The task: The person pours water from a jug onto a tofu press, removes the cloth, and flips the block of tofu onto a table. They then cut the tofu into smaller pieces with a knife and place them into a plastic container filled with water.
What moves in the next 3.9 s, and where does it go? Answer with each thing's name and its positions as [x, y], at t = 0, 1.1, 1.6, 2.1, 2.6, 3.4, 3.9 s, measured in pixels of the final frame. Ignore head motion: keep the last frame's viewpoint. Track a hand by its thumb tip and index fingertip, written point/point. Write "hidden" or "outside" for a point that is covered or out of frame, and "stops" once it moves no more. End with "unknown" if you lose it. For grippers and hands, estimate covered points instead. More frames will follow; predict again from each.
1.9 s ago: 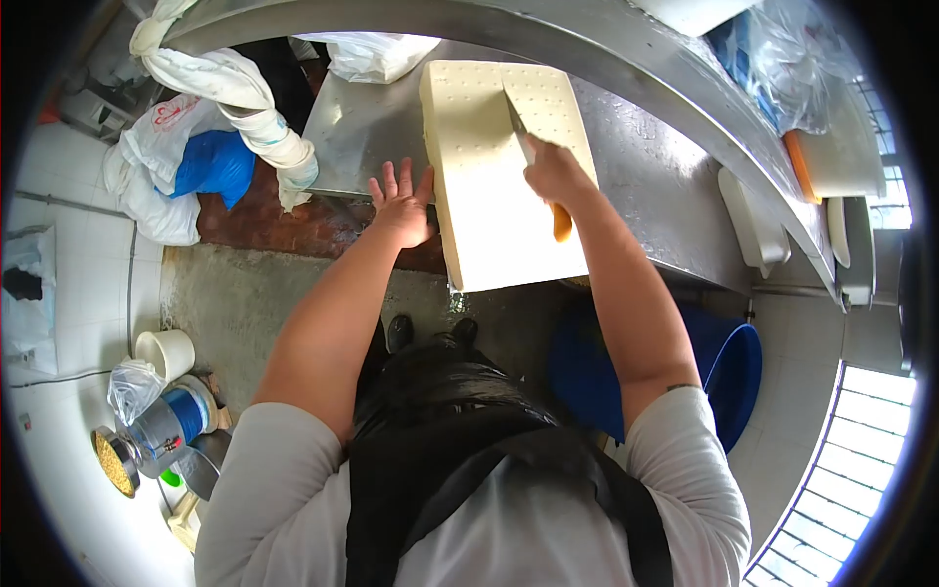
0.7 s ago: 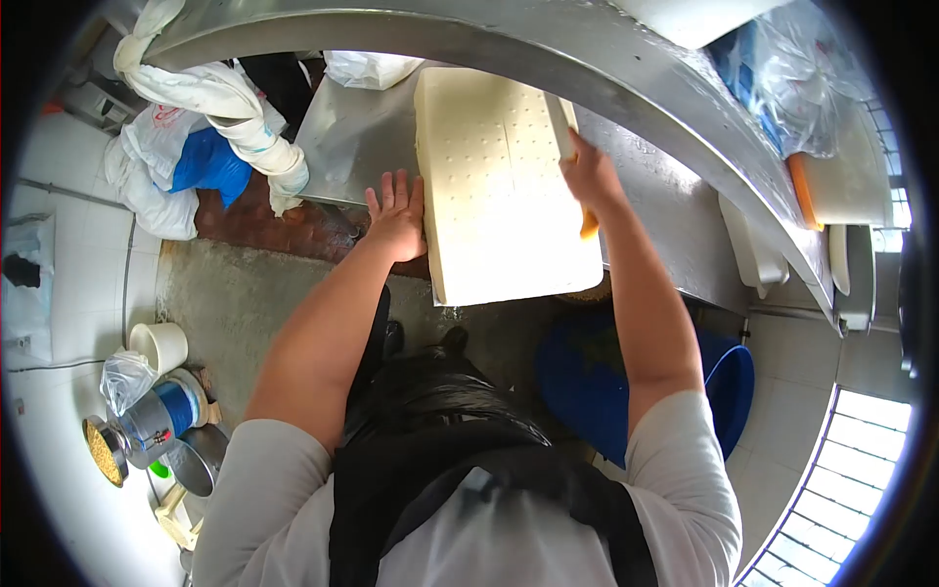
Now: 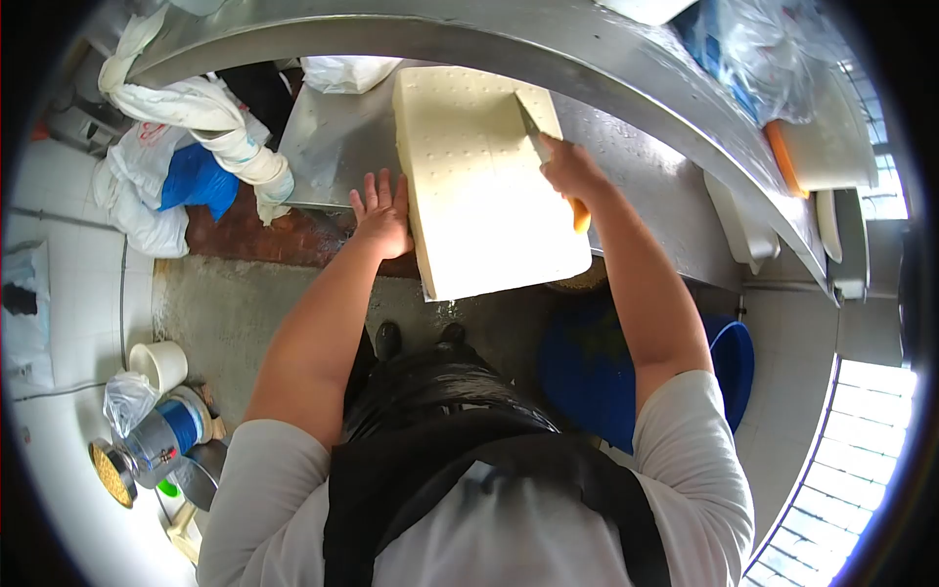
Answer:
knife with orange handle: [549, 158] [471, 175] [451, 121] [467, 220] [514, 411] [602, 268] [615, 289]
large tofu slab: [491, 183] [491, 183] [491, 183] [491, 183] [491, 183] [484, 204] [509, 203]
left hand: [412, 230]/[400, 173] [408, 229]/[396, 175] [413, 229]/[397, 171] [413, 233]/[400, 172] [405, 234]/[403, 215] [442, 305]/[452, 305] [520, 317]/[534, 318]
right hand: [544, 162]/[540, 129] [477, 200]/[485, 158] [452, 119]/[447, 88] [467, 228]/[465, 186] [527, 474]/[539, 443] [580, 263]/[587, 260] [596, 295]/[599, 289]

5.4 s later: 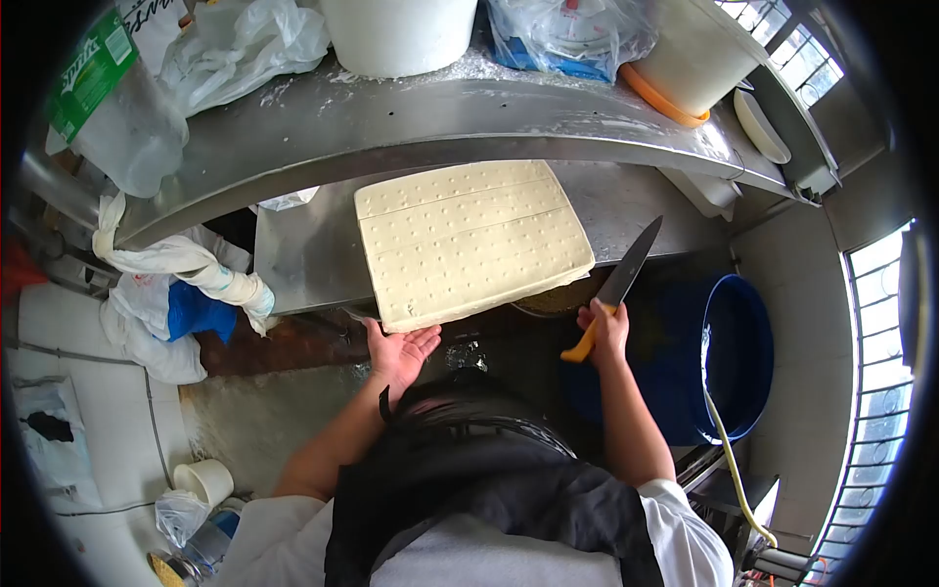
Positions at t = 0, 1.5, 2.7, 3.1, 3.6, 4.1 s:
knife with orange handle: [613, 291] [482, 236] [441, 250] [429, 225] [464, 328] [508, 393]
left hand: [366, 312]/[423, 312] [440, 324]/[440, 276] [411, 325]/[405, 273] [413, 322]/[405, 272] [411, 322]/[405, 273] [444, 364]/[449, 313]
right hand: [593, 297]/[600, 297] [483, 241]/[470, 206] [452, 271]/[451, 229] [427, 229]/[421, 189] [468, 341]/[462, 303] [520, 465]/[527, 420]

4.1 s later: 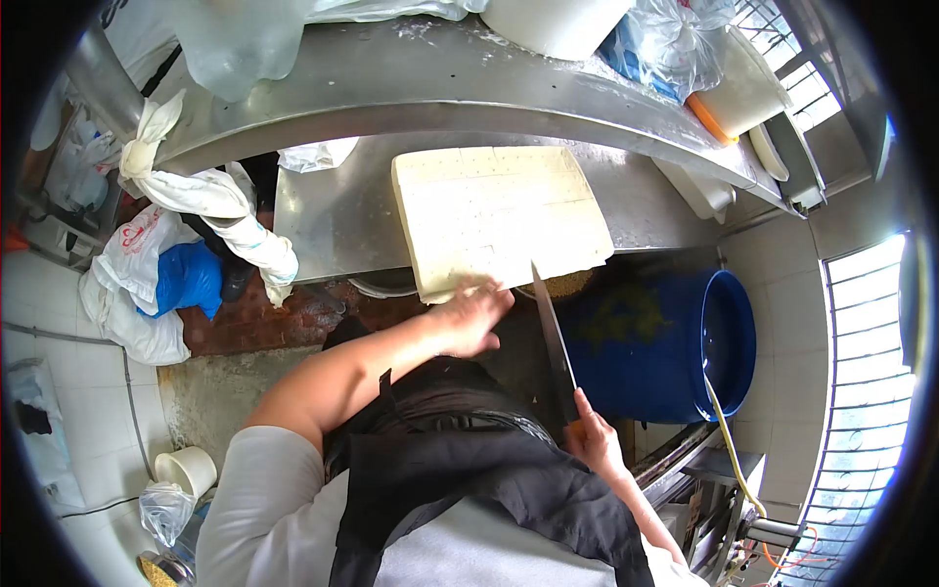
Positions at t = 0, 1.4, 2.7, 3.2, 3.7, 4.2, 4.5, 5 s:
knife with orange handle: [559, 360] [475, 300] [582, 222] [563, 194] [594, 282] [626, 310] [602, 218] [593, 200]
left hand: [493, 334]/[498, 284] [436, 296]/[433, 247] [548, 280]/[544, 229] unknown
right hand: [570, 428]/[579, 384] [483, 311]/[475, 272] [590, 238]/[586, 202] [567, 193]/[554, 162] [602, 297]/[594, 263] [635, 354]/[640, 313] [606, 229]/[602, 198] [596, 199]/[583, 169]

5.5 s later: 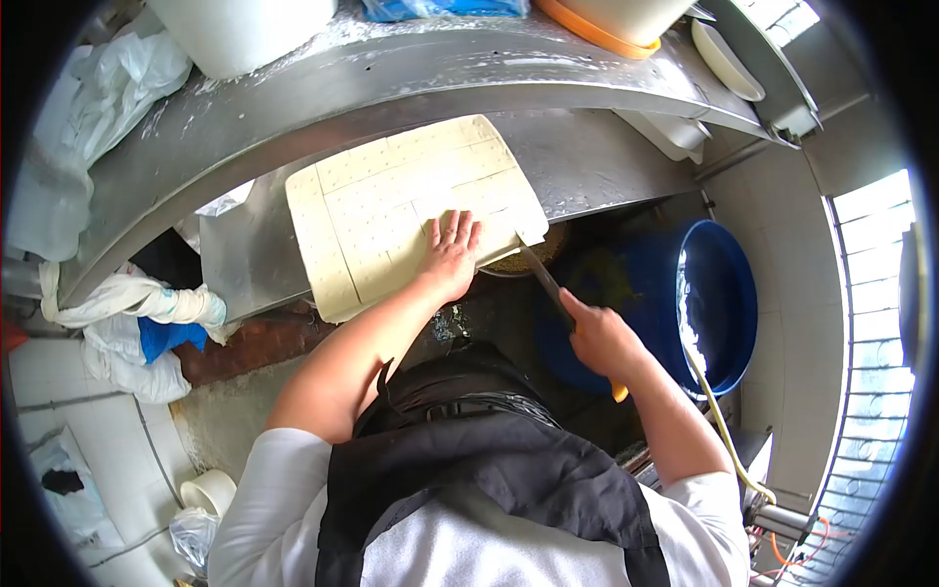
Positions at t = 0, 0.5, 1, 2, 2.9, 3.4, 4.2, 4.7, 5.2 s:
knife with orange handle: [565, 305] hidden hidden hidden hidden hidden [563, 542] stops
large tofu slab: [415, 211] [415, 211] [401, 218] [389, 219] [383, 226] stops
white rectangular plastic container: [665, 134] [665, 134] [665, 134] [689, 131] [555, 180] stops
white plastic jug: hidden hidden hidden hidden hidden hidden outside outside [715, 583]
left hand: [472, 261]/[476, 217] [299, 296]/[292, 295] [291, 277]/[331, 289] [270, 311]/[298, 315] [308, 287]/[331, 288] [363, 317]/[366, 326] [405, 294]/[395, 300] [431, 336]/[414, 339] [505, 346]/[495, 326]
right hand: [581, 332]/[570, 287] [595, 520]/[618, 500] [585, 503]/[597, 508] [707, 121]/[689, 131] [693, 226]/[700, 222] [724, 297]/[718, 303] [648, 572]/[645, 574] outside outside

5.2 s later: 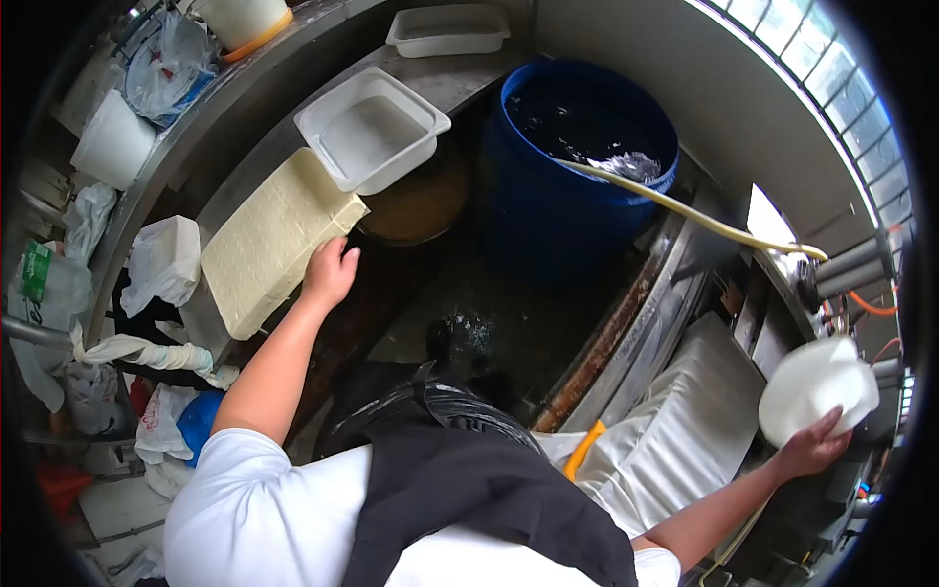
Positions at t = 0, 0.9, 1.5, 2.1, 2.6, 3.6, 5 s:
white plastic jug: [816, 392] [586, 141] [521, 79] [416, 51] [440, 36] [555, 127] [495, 52]
left hand: [355, 248]/[344, 239] [381, 181]/[377, 179] [383, 176]/[378, 176] [400, 126]/[382, 130] [418, 150]/[402, 177] [404, 179]/[391, 188] [287, 215]/[296, 215]
right hand: [833, 400]/[847, 410] [590, 173]/[594, 170] [537, 65]/[544, 64] [404, 72]/[400, 67] [432, 78]/[420, 68] [551, 116]/[560, 116] [461, 60]/[452, 47]

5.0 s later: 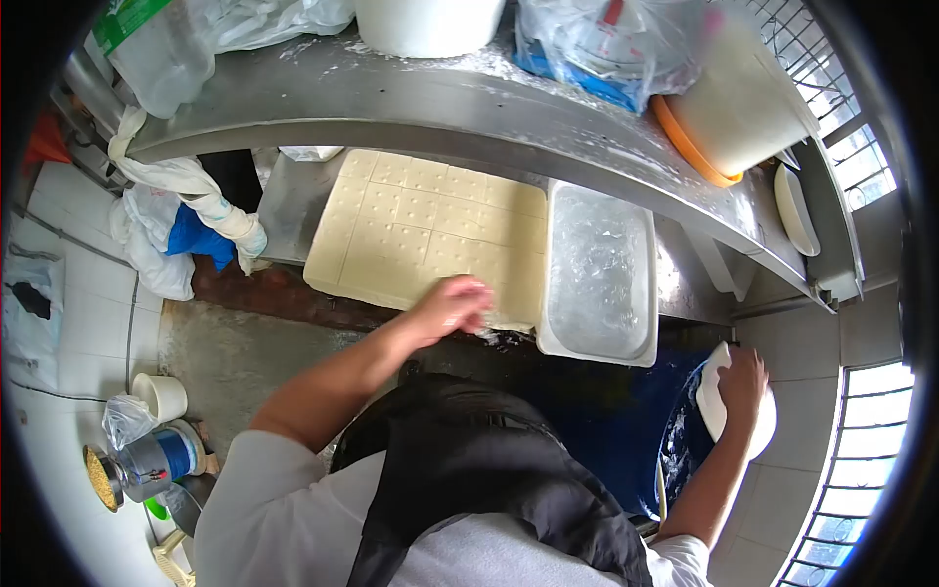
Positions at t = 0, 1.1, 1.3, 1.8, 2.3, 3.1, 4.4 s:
white plastic jug: [737, 402] [692, 415] stops
small tofu piece: hidden [324, 264] [328, 264] [314, 269] [563, 263] [569, 301] [569, 301]
small tofu piece: hidden hidden hidden [362, 276] [359, 277] [356, 279] [564, 257]
left hand: [486, 293]/[490, 292] [317, 244]/[305, 244] [339, 248]/[322, 253] [314, 253]/[319, 253] [416, 232]/[408, 218] [363, 263]/[354, 260] [417, 270]/[403, 274]
right hand: [719, 360]/[729, 339] [528, 302]/[549, 282] [532, 301]/[550, 281] [536, 295]/[554, 273] [569, 253]/[567, 236] [564, 298]/[581, 281] [568, 260]/[567, 258]

